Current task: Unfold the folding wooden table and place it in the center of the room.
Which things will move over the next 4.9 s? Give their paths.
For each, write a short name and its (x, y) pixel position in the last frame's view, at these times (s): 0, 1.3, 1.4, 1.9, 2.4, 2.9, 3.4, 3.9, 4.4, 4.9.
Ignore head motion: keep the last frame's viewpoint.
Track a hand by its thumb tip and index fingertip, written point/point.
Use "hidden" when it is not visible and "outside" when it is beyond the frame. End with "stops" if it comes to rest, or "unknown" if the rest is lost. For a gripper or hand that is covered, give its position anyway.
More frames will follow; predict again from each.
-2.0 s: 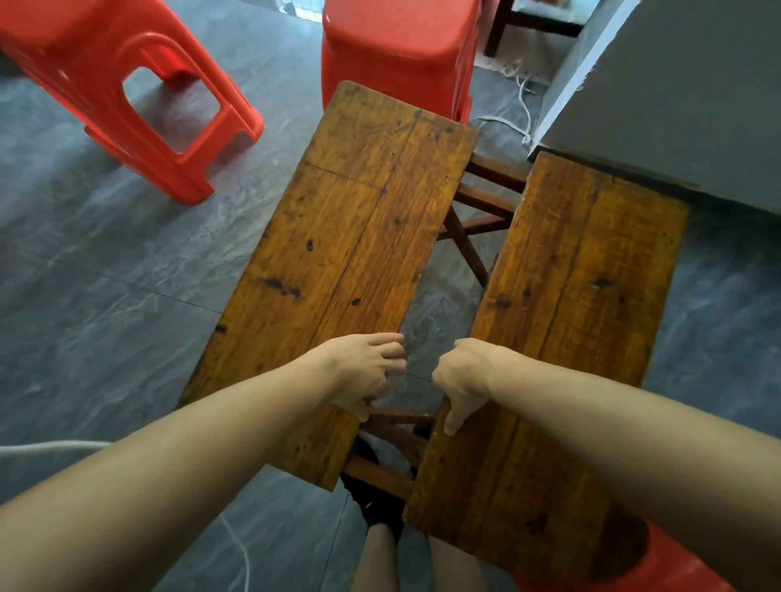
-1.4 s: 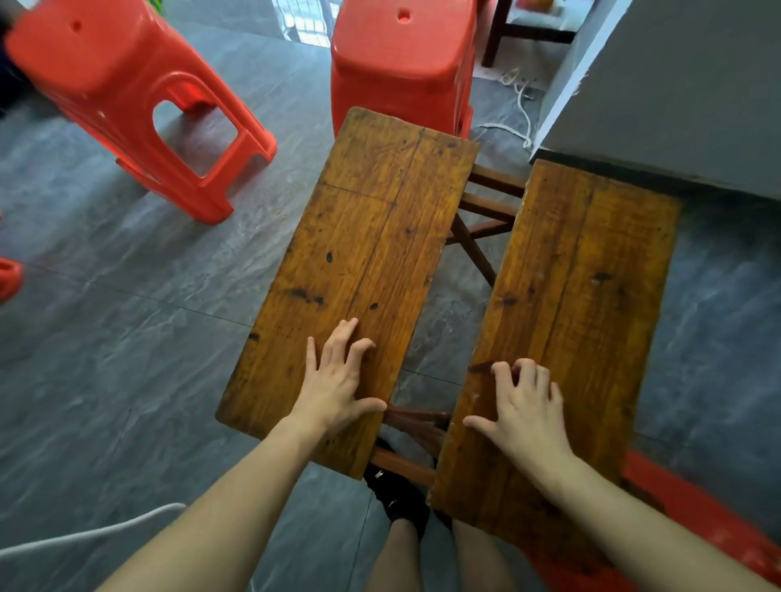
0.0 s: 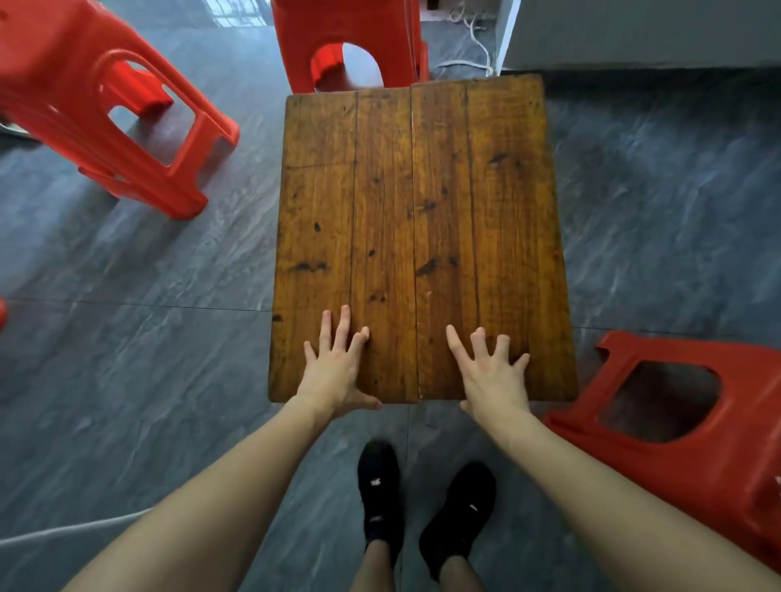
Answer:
folding wooden table: (417, 238) (383, 318) (374, 337) (308, 419) (231, 477) (132, 526) (141, 571) (139, 569) (137, 562) (132, 574)
left hand: (383, 405)/(364, 325) (243, 492)/(270, 433) (233, 517)/(254, 459) outside/(140, 567) outside outside outside outside outside outside
right hand: (464, 402)/(456, 326) (388, 527)/(379, 453) (371, 558)/(365, 483) outside outside outside outside outside outside outside

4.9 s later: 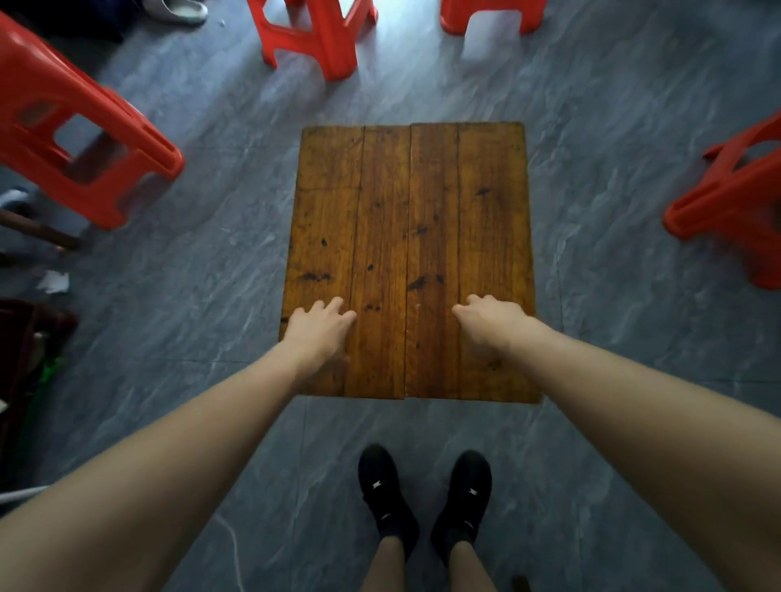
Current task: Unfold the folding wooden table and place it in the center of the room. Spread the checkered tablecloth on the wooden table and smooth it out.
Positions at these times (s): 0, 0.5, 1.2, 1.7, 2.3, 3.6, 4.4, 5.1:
left hand: (348, 361)/(350, 317) outside unknown
right hand: (472, 330)/(459, 314) outside unknown

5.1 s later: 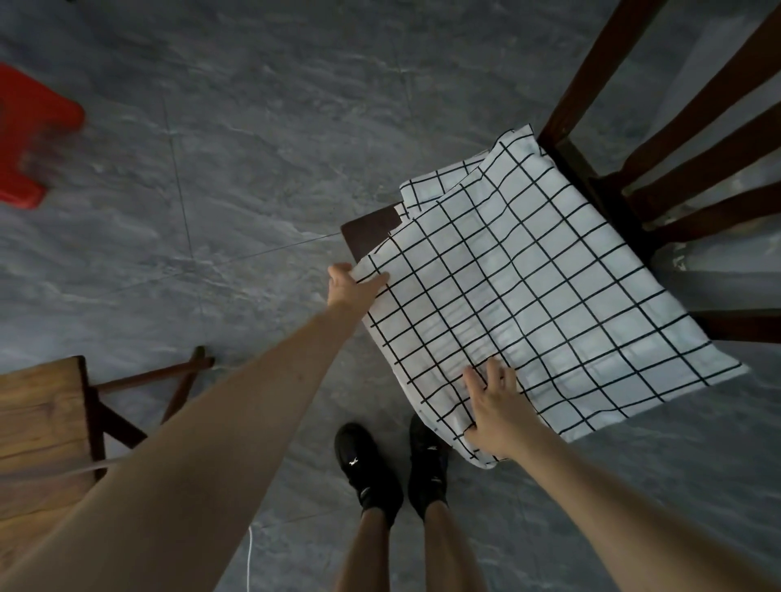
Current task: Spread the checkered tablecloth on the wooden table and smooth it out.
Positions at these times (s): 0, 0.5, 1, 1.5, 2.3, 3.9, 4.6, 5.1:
white checkered tablecloth: (531, 299) (531, 306) (378, 470) hidden hidden hidden hidden outside
left hand: (386, 275)/(352, 269) (377, 310)/(377, 300) (172, 359)/(193, 351) unknown
right hand: (462, 421)/(466, 366) (464, 420)/(469, 368) (285, 375)/(168, 208) unknown

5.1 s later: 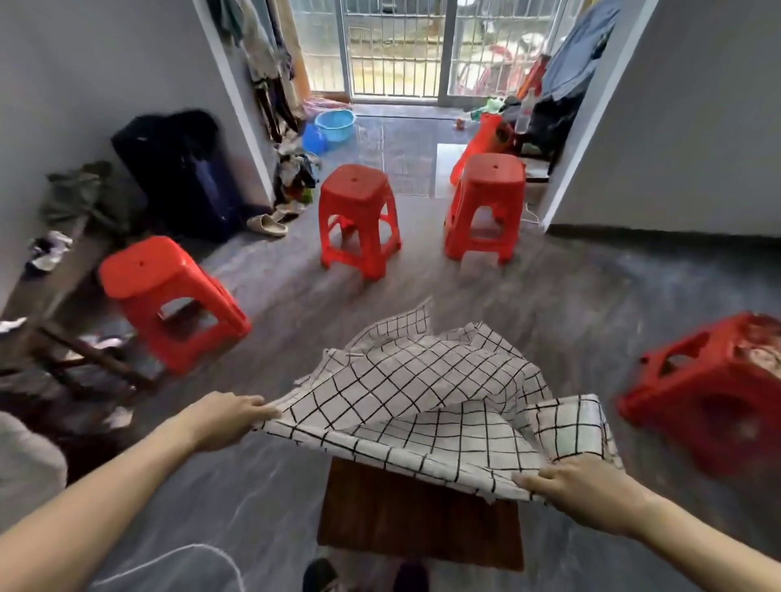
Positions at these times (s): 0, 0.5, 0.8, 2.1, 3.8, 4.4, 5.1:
white checkered tablecloth: (439, 403) (453, 395) (448, 405) (334, 256) (463, 326) (456, 275) (455, 364)
left hand: (248, 421)/(288, 413) (259, 410)/(291, 405) (274, 402)/(282, 391) (156, 103)/(160, 99) (331, 307)/(321, 299) (305, 270)/(311, 273) (258, 344)/(269, 342)
right hand: (579, 518)/(527, 490) (577, 432)/(559, 414) (582, 487)/(571, 450) (652, 199)/(635, 186) (606, 329)/(598, 331) (618, 300)/(611, 300) (654, 392)/(656, 398)

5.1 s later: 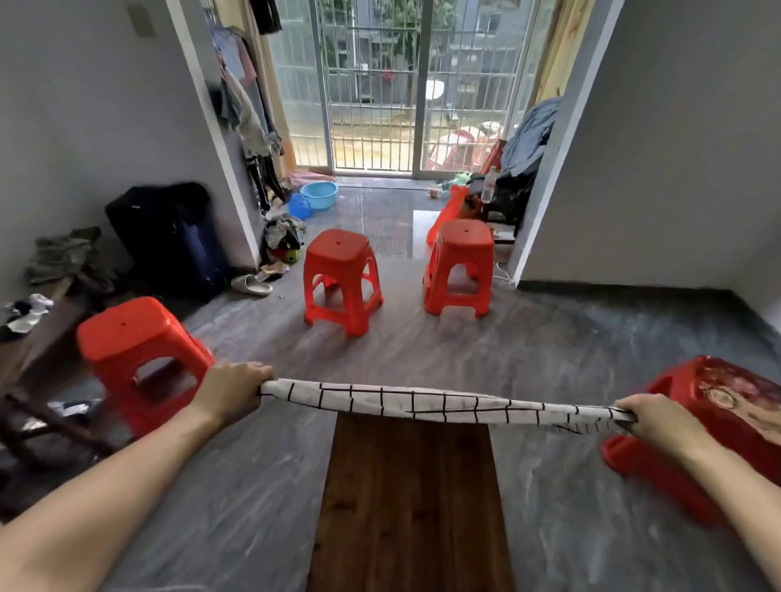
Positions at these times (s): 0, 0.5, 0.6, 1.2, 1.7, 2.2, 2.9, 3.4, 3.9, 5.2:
white checkered tablecloth: (439, 406) (420, 495) (422, 502) (428, 529) (419, 532) (419, 531) (421, 505) (421, 505) (427, 503) (451, 502)
left hand: (251, 394)/(263, 392) (220, 542)/(237, 521) (223, 565)/(242, 541) outside outside outside outside outside/(380, 586) outside/(495, 556) outside/(490, 559)
right hand: (619, 426)/(621, 431) outside/(608, 589) outside outside outside outside outside outside outside outside

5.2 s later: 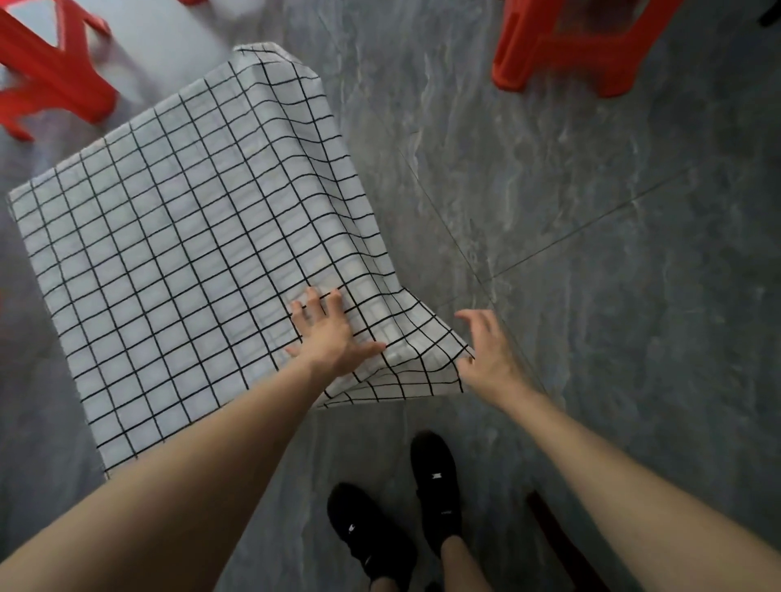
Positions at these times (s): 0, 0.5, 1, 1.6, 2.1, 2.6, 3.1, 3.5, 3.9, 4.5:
white checkered tablecloth: (214, 256) (205, 272) (194, 272) (208, 268) (206, 287) (166, 304) (166, 316) (157, 328) (167, 300) (162, 298)
left hand: (386, 340)/(335, 290) (386, 342)/(339, 293) (385, 342)/(337, 292) (384, 342)/(339, 292) (371, 325)/(336, 291) (175, 494)/(141, 444) (151, 493)/(130, 478) (109, 549)/(99, 509) (156, 460)/(152, 422) (100, 501)/(99, 436)
right hand: (466, 356)/(460, 317) (446, 367)/(442, 356) (399, 349)/(404, 351) (442, 384)/(455, 376) (444, 419)/(480, 340) (264, 438)/(225, 375) (198, 461)/(155, 435) (201, 463)/(156, 435) (193, 445)/(149, 410) (371, 353)/(377, 313)

